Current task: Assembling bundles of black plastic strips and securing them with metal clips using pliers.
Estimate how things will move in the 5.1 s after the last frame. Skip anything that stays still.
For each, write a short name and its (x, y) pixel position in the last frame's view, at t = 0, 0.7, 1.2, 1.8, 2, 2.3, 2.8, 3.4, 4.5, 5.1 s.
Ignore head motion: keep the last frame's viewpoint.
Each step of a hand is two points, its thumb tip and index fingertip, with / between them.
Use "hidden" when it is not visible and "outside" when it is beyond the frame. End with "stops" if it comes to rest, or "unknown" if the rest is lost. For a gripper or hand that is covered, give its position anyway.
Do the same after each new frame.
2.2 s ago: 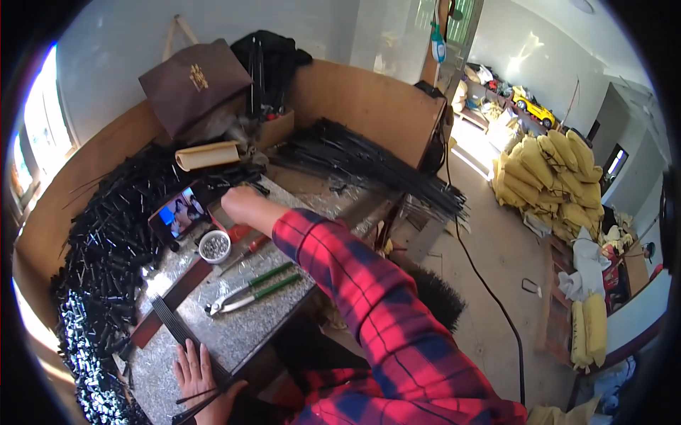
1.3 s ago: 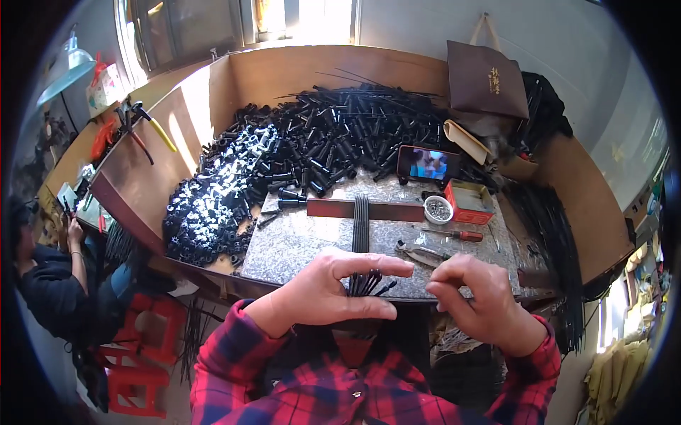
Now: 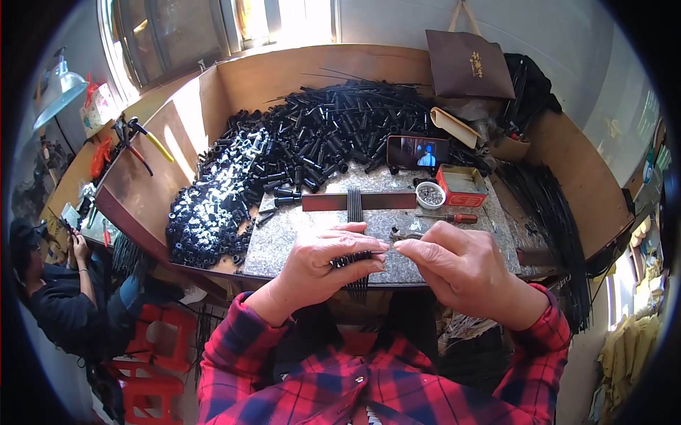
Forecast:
bundle of black umbrella ribs: (356, 239) (355, 245) (359, 270) (377, 263) (434, 199) (370, 254) (315, 262) (387, 233) (392, 256) (369, 273)
thin metal wire: (390, 248) (399, 261) (351, 273) (355, 293) (356, 298) (357, 305) (182, 266) hidden hidden hidden
left hand: (377, 267)/(385, 249) (388, 283)/(394, 259) (390, 299)/(397, 263) (368, 300)/(376, 249) (390, 275)/(387, 241) (385, 244)/(374, 245) (290, 252)/(303, 250) (375, 333)/(383, 329) (381, 268)/(387, 207) (325, 271)/(321, 222)
right hand: (425, 256)/(404, 243) (432, 263)/(417, 254) (387, 287)/(379, 259) (395, 210)/(389, 199) (473, 59)/(462, 63) (464, 40)/(455, 32) (348, 274)/(329, 273) (418, 174)/(400, 194) (357, 318)/(346, 299) (360, 284)/(358, 287)

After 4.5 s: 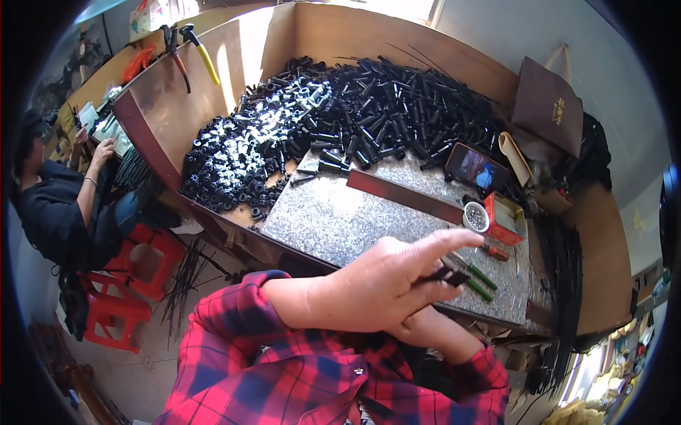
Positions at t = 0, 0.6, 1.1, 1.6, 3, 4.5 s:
bundle of black umbrella ribs: (445, 276) (399, 276) (384, 306) (383, 302) (378, 300) (379, 294)
small black plastic notched cap: hidden hidden hidden (344, 173) (380, 234) (378, 242)
left hand: (441, 291)/(475, 231) (380, 274)/(390, 215) (294, 151)/(298, 146) (345, 180)/(351, 169) (375, 232)/(389, 216) (372, 257)/(382, 244)
right hand: (375, 321)/(369, 296) (386, 284)/(382, 285) (391, 279)/(386, 284) (390, 272)/(382, 281) (385, 268)/(375, 276) (374, 273)/(373, 273)

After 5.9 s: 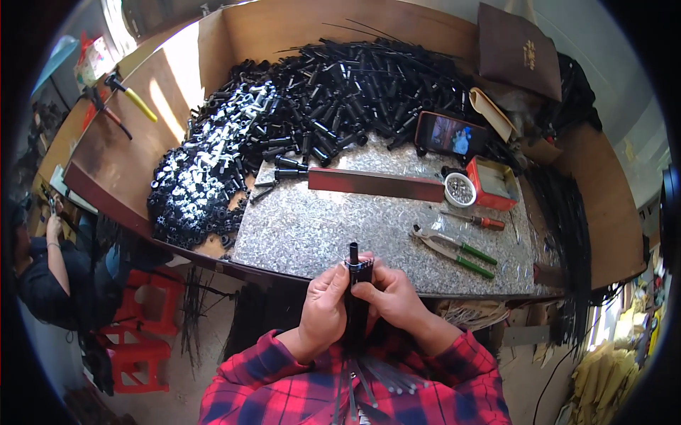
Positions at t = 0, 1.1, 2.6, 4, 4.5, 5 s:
bundle of black umbrella ribs: (358, 313) (359, 298) (369, 305) (360, 312) (354, 299) (353, 301)
thin metal wire: (352, 266) (358, 256) (366, 255) hidden hidden (358, 245)
small black plastic notched cap: (353, 256) (370, 249) (374, 250) (356, 259) (343, 251) (344, 245)
black plastic runner tube: hidden (385, 171) (368, 226) (358, 231) (341, 221) (342, 218)
left hand: (338, 266)/(363, 258) (355, 264)/(383, 248) (363, 263)/(390, 272) (345, 261)/(373, 263) (336, 253)/(357, 237) (337, 252)/(356, 233)
right hand: (351, 289)/(353, 293) (393, 148)/(386, 152) (375, 237)/(352, 205) (359, 277)/(367, 254) (354, 264)/(359, 263) (353, 263)/(352, 271)

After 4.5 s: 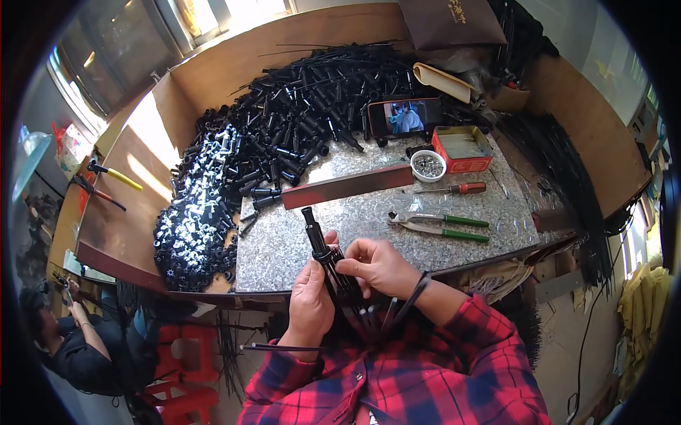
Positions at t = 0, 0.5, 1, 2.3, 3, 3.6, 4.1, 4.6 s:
bundle of black umbrella ribs: (347, 297) (345, 300) (349, 297) (332, 294) (332, 291) (334, 296) (336, 299) hidden
black plastic runner tube: (314, 231) (314, 227) (315, 229) (303, 232) (304, 230) (299, 228) (304, 229) hidden
left hand: (315, 260)/(333, 240) (316, 259)/(331, 237) (318, 258)/(332, 239) (309, 257)/(330, 234) (308, 258)/(329, 235) (303, 255)/(326, 231) (309, 255)/(330, 230) (286, 261)/(280, 243)
right hand: (338, 265)/(345, 263) (335, 264)/(337, 273) (331, 263)/(340, 259) (330, 262)/(326, 275) (332, 268)/(328, 273) (329, 265)/(328, 273) (326, 268)/(339, 275) (300, 268)/(300, 264)

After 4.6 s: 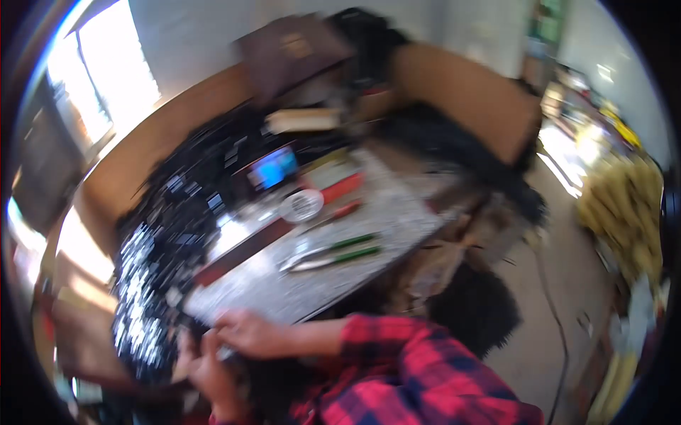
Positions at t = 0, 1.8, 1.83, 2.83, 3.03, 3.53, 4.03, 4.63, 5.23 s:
bundle of black umbrella ribs: hidden (187, 335) (193, 327) (184, 336) (189, 329) (185, 356) (205, 370) (218, 367) (204, 382)
thin metal wire: hidden hidden hidden hidden hidden hidden hidden (231, 357) (230, 375)
black plastic runner tube: hidden hidden hidden hidden hidden hidden (190, 360) (211, 361) (208, 378)
green-handled pliers: (332, 254) (332, 254) (332, 254) (332, 254) (332, 254) (332, 254) (332, 254) (322, 253) (313, 251)
left hand: (211, 331)/(204, 318) (208, 336)/(198, 328) (213, 330)/(200, 322) (211, 327)/(199, 321) (212, 329)/(198, 320) (212, 344)/(196, 334) (213, 361)/(201, 357) (236, 348)/(230, 356) (239, 368)/(231, 369)
right hand: (223, 334)/(224, 331) (211, 344)/(223, 338) (213, 337)/(226, 331) (223, 343)/(227, 336) (223, 341)/(229, 337) (217, 359)/(222, 353) (231, 364)/(226, 354) (335, 251)/(336, 236) (330, 268)/(338, 255)

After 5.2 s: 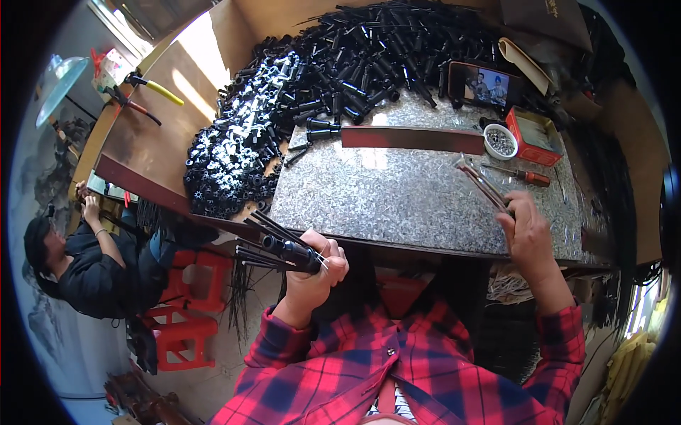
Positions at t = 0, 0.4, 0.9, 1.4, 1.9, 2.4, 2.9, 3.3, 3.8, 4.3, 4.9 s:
bundle of black umbrella ribs: (282, 253) (298, 263) (304, 263) (309, 253) (313, 252) (316, 243) (320, 238) (318, 238) (341, 238) (328, 237) (334, 257)
thin metal wire: (321, 261) (340, 266) (343, 268) (344, 258) hidden hidden hidden (350, 251) (357, 250) (364, 249) (351, 253)
black plastic runner tube: (289, 251) (308, 259) (313, 259) (315, 250) (319, 247) (320, 239) (325, 236) (321, 236) (348, 235) (335, 239) (345, 255)
green-handled pliers: (490, 191) (426, 220) (405, 270) (403, 276) (401, 267) (400, 268) (406, 261) (415, 256) (422, 257) (428, 222) (363, 244)
left hand: (341, 261)/(325, 254) (358, 299)/(335, 232) (350, 299)/(352, 250) (356, 290)/(359, 250) (351, 291)/(357, 250) (360, 292)/(362, 235) (367, 284)/(357, 220) (359, 289)/(352, 223) (398, 278)/(361, 237) (349, 272)/(361, 248) (365, 283)/(371, 259)
right hand: (494, 220)/(509, 214) (449, 222)/(466, 212) (435, 280)/(445, 268) (420, 304)/(424, 298) (429, 281)/(431, 265) (429, 301)/(415, 284) (425, 287)/(433, 271) (442, 268)/(453, 245) (455, 258)/(469, 244) (412, 264)/(412, 253) (376, 268)/(380, 253)

